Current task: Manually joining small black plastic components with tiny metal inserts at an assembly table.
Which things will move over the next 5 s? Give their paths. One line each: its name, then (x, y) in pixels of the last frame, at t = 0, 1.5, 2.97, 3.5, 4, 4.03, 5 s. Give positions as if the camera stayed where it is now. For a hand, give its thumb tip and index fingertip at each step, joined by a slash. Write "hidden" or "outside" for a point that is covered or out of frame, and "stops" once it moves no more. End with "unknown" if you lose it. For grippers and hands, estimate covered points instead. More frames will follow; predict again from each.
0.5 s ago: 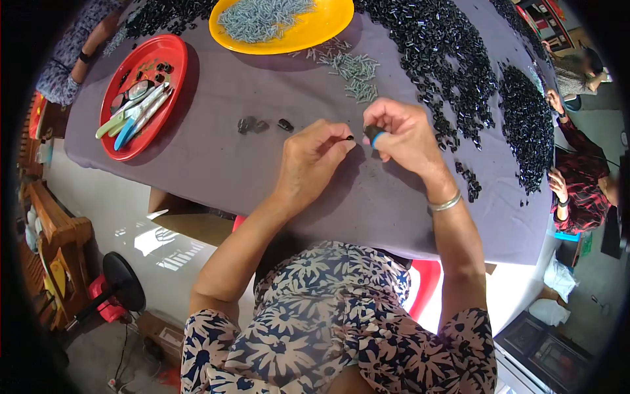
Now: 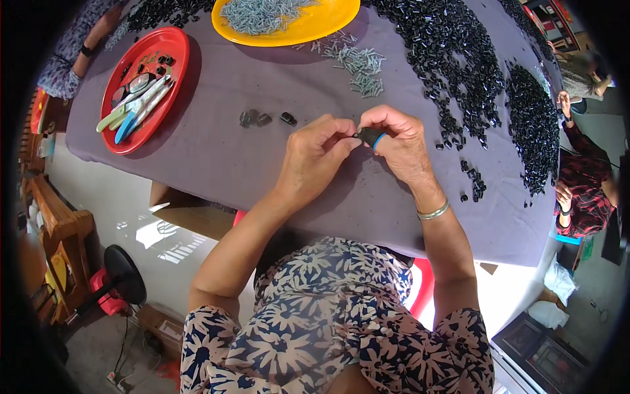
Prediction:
small black plastic component: hidden (445, 141) (361, 141) (360, 156) (359, 148) (357, 149) hidden
left hand: (354, 141)/(351, 135) (347, 143)/(348, 134) (355, 149)/(355, 113) (356, 160)/(362, 121) (355, 157)/(361, 114) (355, 158)/(361, 115) (337, 124)/(338, 106)
right hand: (362, 133)/(362, 129) (463, 149)/(454, 136) (379, 144)/(369, 134) (376, 157)/(364, 150) (364, 151)/(366, 148) (363, 152)/(365, 149) (401, 105)/(392, 117)

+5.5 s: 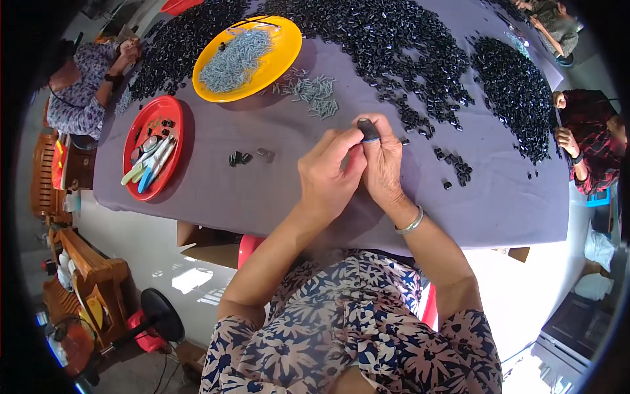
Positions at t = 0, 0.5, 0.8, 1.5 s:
left hand: (358, 147)/(362, 132) (368, 154)/(371, 148) (365, 160)/(378, 149) (323, 181)/(326, 163)
right hand: (364, 121)/(358, 126) (367, 118)/(356, 131) (364, 116)/(343, 125) (468, 170)/(466, 160)

